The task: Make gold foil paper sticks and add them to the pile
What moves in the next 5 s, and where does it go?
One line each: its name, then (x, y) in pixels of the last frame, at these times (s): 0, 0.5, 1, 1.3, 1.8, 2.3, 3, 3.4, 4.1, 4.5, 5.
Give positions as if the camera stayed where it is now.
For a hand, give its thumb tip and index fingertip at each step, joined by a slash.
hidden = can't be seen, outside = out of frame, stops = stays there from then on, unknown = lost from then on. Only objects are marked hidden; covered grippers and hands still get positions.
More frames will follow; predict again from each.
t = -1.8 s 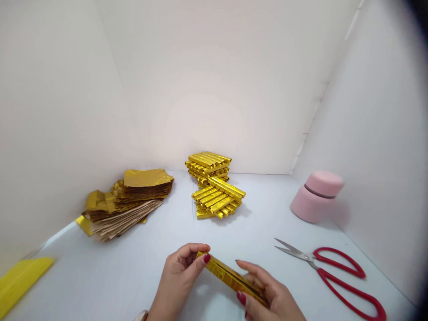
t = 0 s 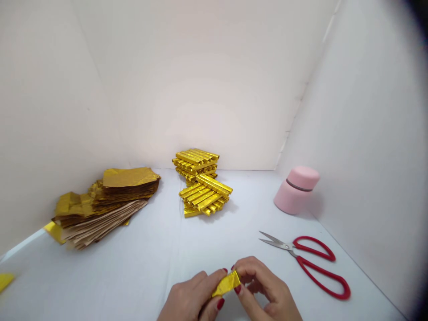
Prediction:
gold foil paper stick: (224, 286) (224, 286) (222, 280) (223, 280) (222, 278) (223, 280) stops
left hand: (222, 296)/(229, 275) (221, 297)/(228, 278) (219, 292)/(229, 278) (220, 292)/(230, 278) (219, 288)/(229, 269) stops
right hand: (238, 280)/(235, 284) (241, 282)/(234, 290) (242, 283)/(227, 277) (236, 281)/(228, 283) (238, 274)/(234, 278) (234, 277)/(232, 286) (241, 282)/(229, 280) (242, 280)/(229, 287) (240, 285)/(229, 283) (239, 280)/(240, 288) (233, 276)/(237, 278)

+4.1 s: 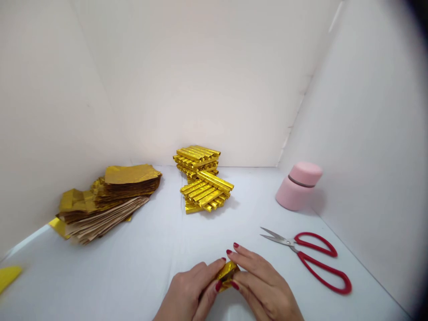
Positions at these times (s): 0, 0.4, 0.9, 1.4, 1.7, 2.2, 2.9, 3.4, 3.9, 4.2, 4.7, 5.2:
left hand: (218, 284)/(228, 266) (219, 284)/(229, 266) (218, 283)/(228, 263) (213, 280)/(226, 259) (215, 283)/(227, 257) (216, 285)/(229, 261) (213, 283)/(228, 263) (214, 285)/(229, 266) (217, 286)/(228, 263) (215, 287)/(229, 266) (216, 286)/(226, 264) (214, 284)/(225, 262)
right hand: (242, 279)/(231, 277) (241, 275)/(242, 282) (235, 270)/(239, 273) (238, 271)/(235, 282) (237, 272)/(234, 282) (234, 272)/(237, 285) (231, 264)/(235, 276) (232, 266)/(236, 279) (232, 271)/(237, 282) (232, 271)/(238, 280) (231, 271)/(234, 282) (232, 268)/(236, 275)

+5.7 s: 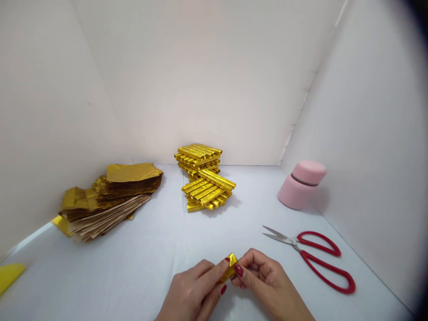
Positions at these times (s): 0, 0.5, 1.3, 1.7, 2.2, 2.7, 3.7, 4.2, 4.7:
left hand: (218, 284)/(232, 262) (216, 283)/(235, 269) (213, 271)/(218, 255) (213, 273)/(214, 264) (211, 272)/(211, 264) (209, 265)/(206, 241) (203, 255)/(209, 242) (198, 251)/(206, 239) (211, 268)/(217, 266)
right hand: (235, 265)/(238, 275) (237, 265)/(238, 265) (244, 249)/(241, 250) (235, 272)/(226, 264) (235, 272)/(227, 265) (238, 270)/(228, 264) (236, 268)/(228, 263) (235, 266)/(226, 263) (232, 270)/(224, 268)

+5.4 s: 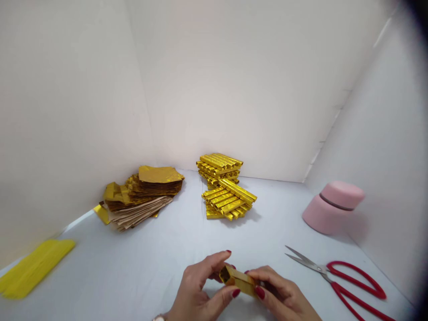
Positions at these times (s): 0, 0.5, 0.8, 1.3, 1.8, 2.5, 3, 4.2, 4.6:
gold foil paper stick: (241, 282) (244, 282) (247, 277) (248, 269) stops
left hand: (235, 291)/(233, 254) (229, 283)/(226, 266) (226, 261)/(226, 273) (225, 253)/(224, 263) (224, 255)/(222, 263) (223, 254)/(225, 264) (224, 253)/(221, 267) (224, 251)/(224, 257) (220, 248)/(222, 257)
right hand: (255, 286)/(244, 280) (256, 289)/(245, 283) (262, 276)/(248, 285) (266, 263)/(258, 280) (266, 263)/(257, 276) (270, 259)/(257, 272) (271, 261)/(260, 274) stops

